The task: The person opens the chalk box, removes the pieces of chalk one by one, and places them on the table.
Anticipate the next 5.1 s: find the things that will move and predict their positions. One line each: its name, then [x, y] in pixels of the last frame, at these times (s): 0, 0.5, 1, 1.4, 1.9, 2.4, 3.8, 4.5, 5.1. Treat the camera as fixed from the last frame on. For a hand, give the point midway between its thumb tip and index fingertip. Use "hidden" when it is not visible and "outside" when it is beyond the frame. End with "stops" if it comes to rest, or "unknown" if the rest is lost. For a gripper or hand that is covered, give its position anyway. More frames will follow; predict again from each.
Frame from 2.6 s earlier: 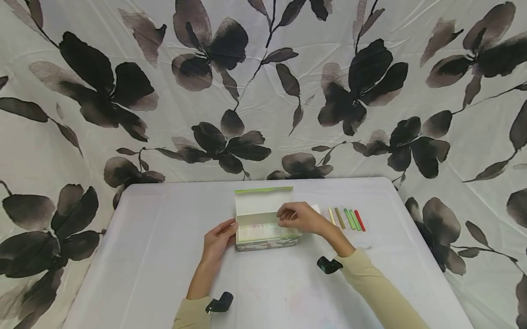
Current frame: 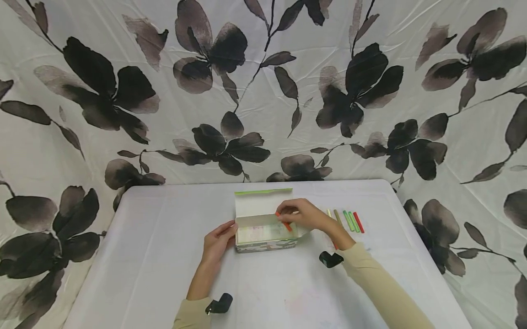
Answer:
orange chalk stick: [285, 222] [302, 217] [328, 218] [342, 226] [353, 246] [352, 248] [351, 243] stops
right hand: [270, 217] [290, 208] [316, 208] [331, 218] [341, 236] [339, 237] [296, 206] [269, 220] [259, 236]

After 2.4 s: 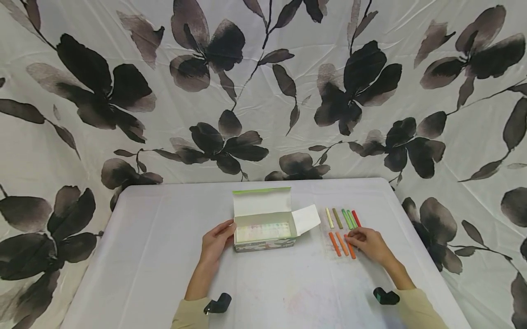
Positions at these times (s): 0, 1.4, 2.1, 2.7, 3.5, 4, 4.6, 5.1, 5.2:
bright green chalk stick: hidden hidden hidden hidden hidden hidden [277, 224] [298, 213] [304, 211]
right hand: [338, 236] [294, 205] [267, 219] [257, 235] [257, 240] [257, 237] [264, 223] [286, 209] [290, 208]

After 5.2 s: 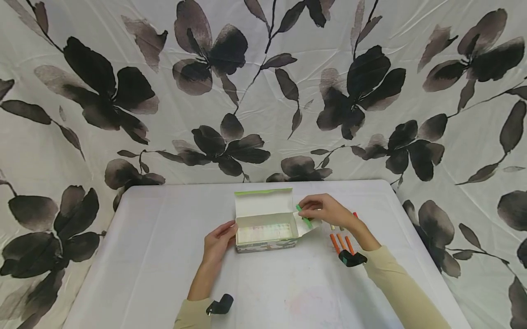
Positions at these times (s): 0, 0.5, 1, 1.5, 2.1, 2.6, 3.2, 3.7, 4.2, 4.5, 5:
bright green chalk stick: [305, 216] [332, 218] [351, 236] [358, 248] stops
right hand: [291, 211] [321, 211] [341, 226] [346, 239] [345, 232] [335, 215] [310, 204] [283, 211] [265, 225] [259, 234] [258, 239]

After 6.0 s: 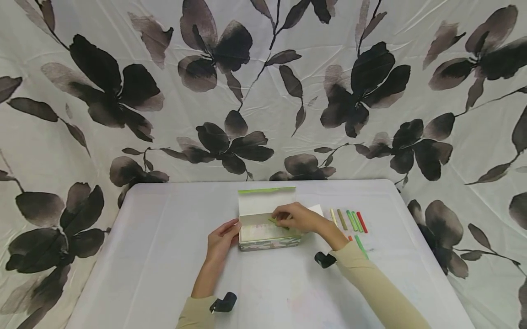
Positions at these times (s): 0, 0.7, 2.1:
olive green chalk stick: [278, 224] [311, 213] [366, 238]
right hand: [267, 221] [300, 209] [355, 230]

